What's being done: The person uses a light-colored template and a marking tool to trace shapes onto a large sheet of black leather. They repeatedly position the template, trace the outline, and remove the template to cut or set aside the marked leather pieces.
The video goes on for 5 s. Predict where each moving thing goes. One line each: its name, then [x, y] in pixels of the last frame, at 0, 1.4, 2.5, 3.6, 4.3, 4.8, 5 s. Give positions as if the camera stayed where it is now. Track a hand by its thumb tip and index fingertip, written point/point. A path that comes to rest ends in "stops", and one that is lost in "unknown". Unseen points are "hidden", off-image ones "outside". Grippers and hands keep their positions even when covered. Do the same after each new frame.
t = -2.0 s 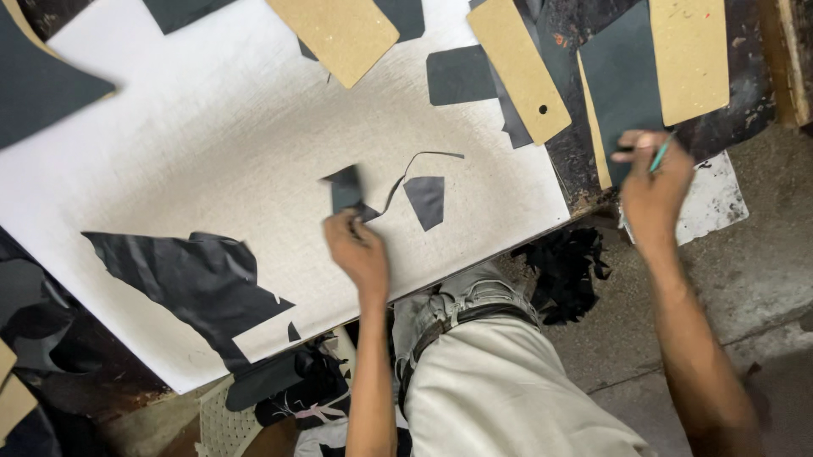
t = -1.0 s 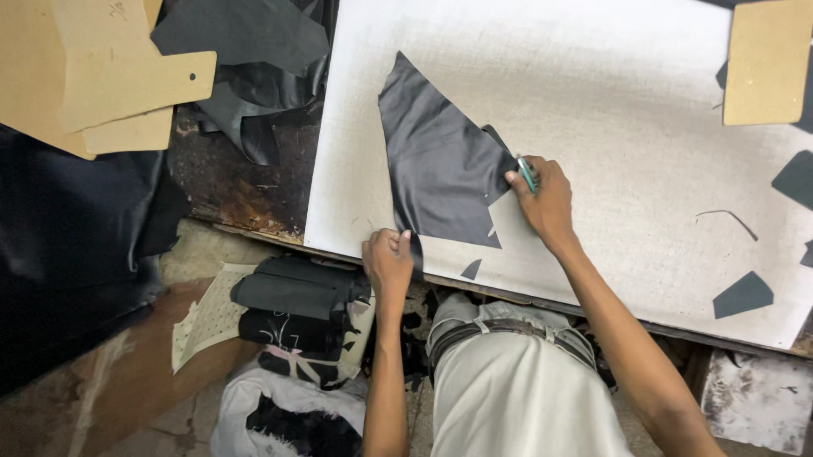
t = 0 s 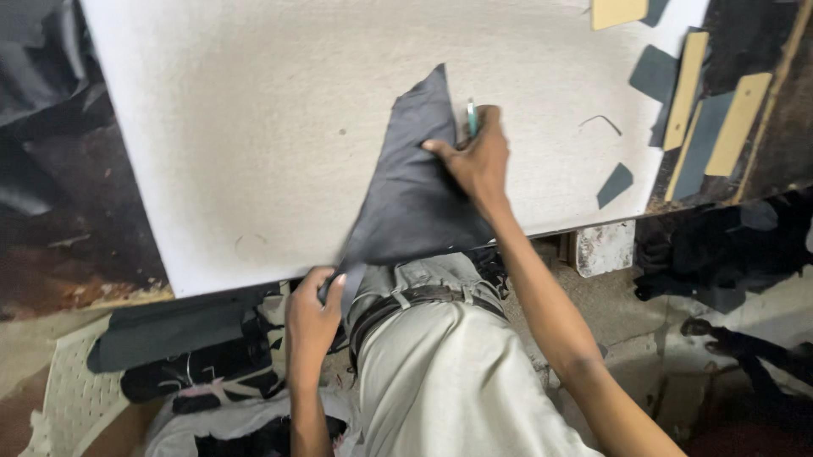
green craft knife: [471, 119] [500, 222] hidden [490, 164] [511, 190] [487, 194] [486, 196]
irregular black leather remnant: [413, 184] [500, 120] [531, 108] stops
rectangular tan template: [619, 11] hidden [588, 13] [439, 140] stops
left hand: [342, 278]/[335, 274] [475, 168]/[466, 122] [371, 122]/[351, 86] [417, 209]/[412, 180] [377, 145]/[386, 124] [394, 127]/[401, 105] [393, 128]/[401, 107]
right hand: [431, 148]/[470, 127] [492, 245]/[502, 225] [594, 4]/outside [465, 175]/[474, 164] [495, 182]/[487, 179] [464, 200]/[469, 182] [463, 200]/[467, 187]

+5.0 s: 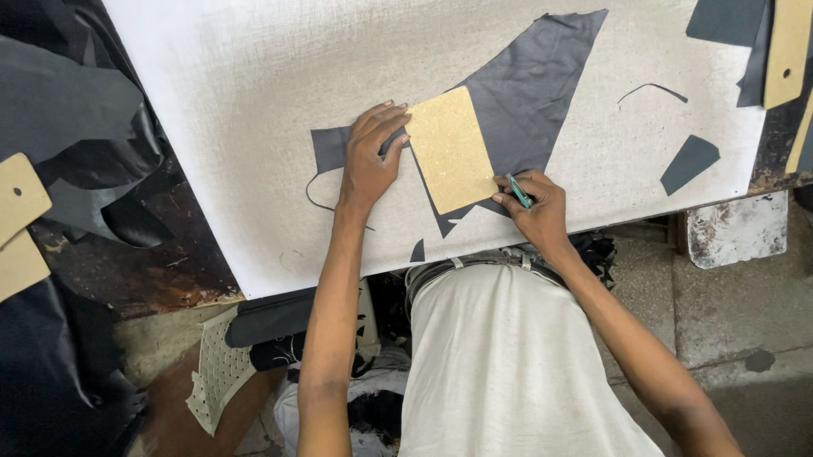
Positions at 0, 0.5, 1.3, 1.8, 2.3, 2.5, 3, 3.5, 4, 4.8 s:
green craft knife: [518, 192] [514, 193] [490, 87] [499, 92] [471, 107] [531, 244] [532, 242] [533, 239] [534, 236] [590, 187]
rectangular tan template: [451, 150] [450, 150] [448, 147] [448, 147] [448, 147] [448, 147] [448, 147] [448, 147] [448, 147] [417, 181]
left hand: [406, 139]/[409, 118] [405, 140]/[408, 125] [483, 196]/[454, 130] [484, 200]/[463, 121] [479, 206]/[459, 127] [478, 210]/[456, 128] [463, 149]/[462, 109] [464, 148]/[471, 112] [456, 185]/[486, 115] [411, 213]/[443, 155]
right hand: [494, 198]/[496, 184] [493, 199]/[493, 186] [430, 128]/[411, 103] [527, 107]/[506, 86] [478, 145]/[481, 116] [514, 251]/[514, 224] [439, 216]/[442, 195] [437, 240]/[433, 214] [488, 250]/[457, 215] [533, 208]/[510, 189]

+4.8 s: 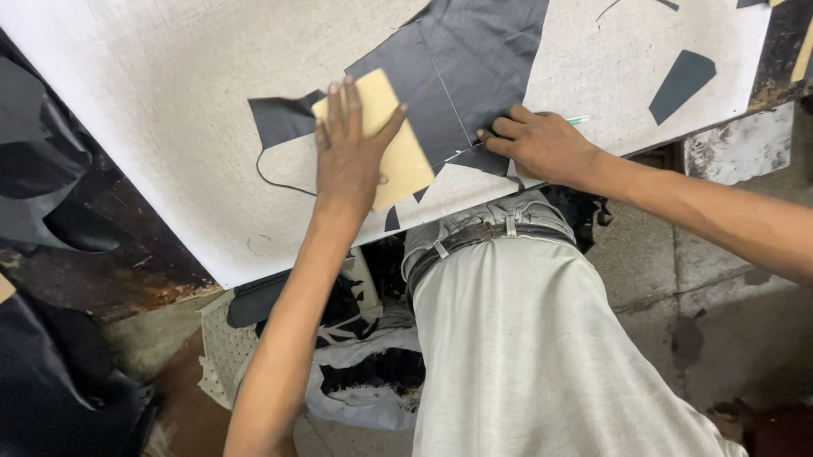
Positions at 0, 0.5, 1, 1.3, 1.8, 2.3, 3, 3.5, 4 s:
green craft knife: [572, 122] [556, 80] [535, 27] outside [445, 43] outside outside [587, 87] [537, 117]
irregular black leather remnant: [476, 70] [476, 70] [476, 70] [476, 70] [476, 70] [476, 70] [476, 70] [476, 70] [482, 23]
rectangular tan template: [376, 140] [348, 189] [348, 189] [348, 189] [348, 189] [347, 192] [343, 206] outside outside
rectangular black leather piece: [413, 95] [405, 106] [361, 83] [369, 78] [395, 100] outside hidden hidden hidden
stack of cut leather rectangles: hidden hidden hidden [455, 43] [375, 63] outside hidden hidden hidden
leather strip offcut with thin tail: [282, 117] [269, 134] [269, 134] [269, 134] [269, 134] [320, 124] [363, 107] [374, 115] [387, 93]
left hand: [380, 175]/[405, 105] [379, 98]/[345, 74] [305, 79]/[297, 55] [303, 73]/[300, 41] [336, 75]/[325, 38] [355, 146]/[326, 116] [342, 175]/[326, 137] outside [389, 159]/[378, 120]

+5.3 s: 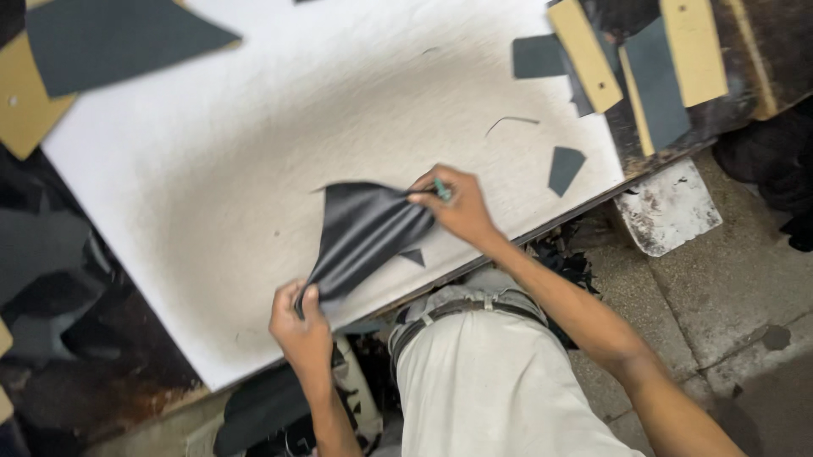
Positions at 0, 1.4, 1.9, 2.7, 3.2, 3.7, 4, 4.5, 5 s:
green craft knife: [441, 189] [681, 127] [598, 158] [436, 218] [452, 207] [462, 200] [416, 197] [294, 224] [349, 201]
irregular black leather remnant: [362, 231] [384, 182] stops
long tan template with hole: [694, 48] [694, 48] [578, 108] [388, 207] [396, 209] [396, 210] stops
left hand: [312, 286]/[306, 281] [484, 209]/[458, 178] [402, 258]/[383, 251] [373, 260]/[348, 246] [367, 261]/[360, 253] [373, 259]/[361, 253] [421, 260]/[385, 244] [476, 250]/[440, 203] [436, 240]/[434, 198]
right hand: [412, 199]/[418, 196] [631, 155]/[685, 133] unknown

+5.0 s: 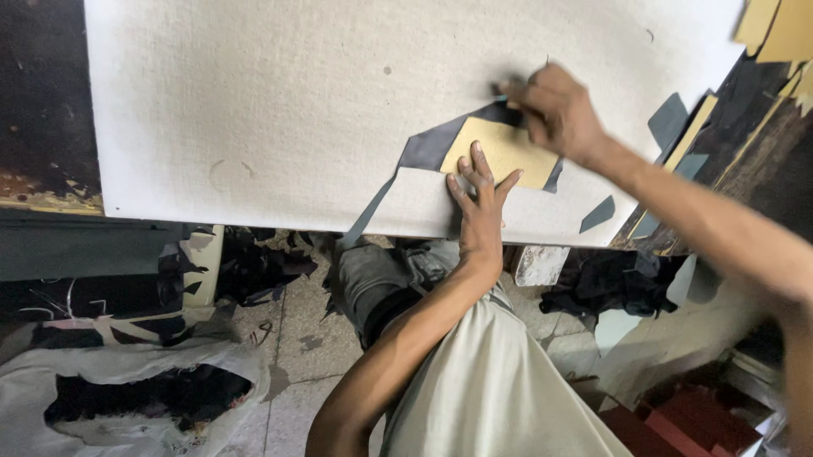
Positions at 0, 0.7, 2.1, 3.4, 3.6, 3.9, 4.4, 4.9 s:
green craft knife: [538, 129] [587, 160] [566, 238] [698, 213] [698, 213] [698, 213] [698, 213] hidden
irregular black leather remnant: [438, 140] [438, 140] [438, 140] [260, 59] [288, 66] [374, 111] hidden hidden
long tan template with hole: [502, 155] [502, 155] [526, 175] [678, 235] [678, 235] [678, 235] [678, 235] hidden
left hand: [480, 200]/[518, 164] [484, 208]/[504, 155] [477, 178]/[490, 147] [351, 126]/[314, 111] [373, 131]/[355, 118] [445, 161]/[443, 145] [513, 225]/[518, 197] [442, 213]/[443, 189]
right hand: [520, 100]/[499, 91] [565, 168]/[563, 148] [523, 230]/[517, 220] [686, 156]/[693, 152] [694, 142]/[679, 161] [781, 310]/[768, 306] [750, 429]/[733, 419] [630, 451]/[609, 440]

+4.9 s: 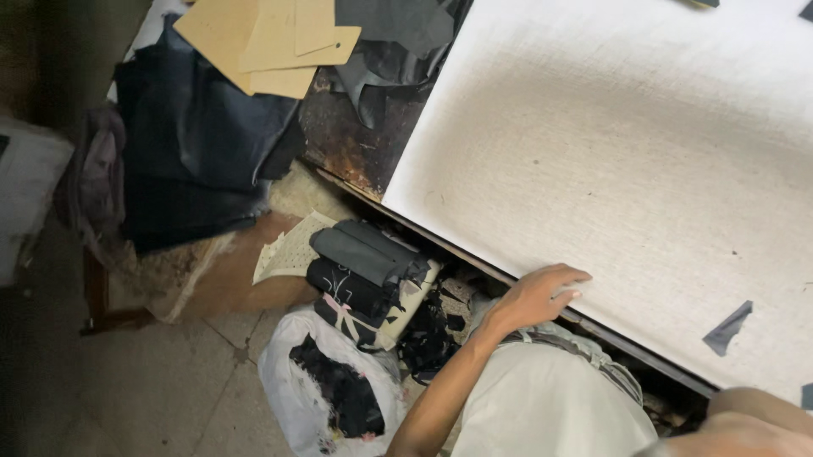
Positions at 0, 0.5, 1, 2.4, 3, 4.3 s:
large black leather sheet: [203, 146] [203, 146] [212, 128] [527, 399] [593, 216] [603, 197]
left hand: [576, 296]/[587, 279] [292, 179]/[258, 160] [104, 129]/[104, 128] [418, 335]/[423, 321] [493, 64]/[503, 36] [458, 249]/[462, 241]
right hand: outside/[586, 436] [469, 296]/[455, 268] [490, 289]/[485, 262] outside/[596, 453] [783, 207]/outside [496, 290]/[513, 239]

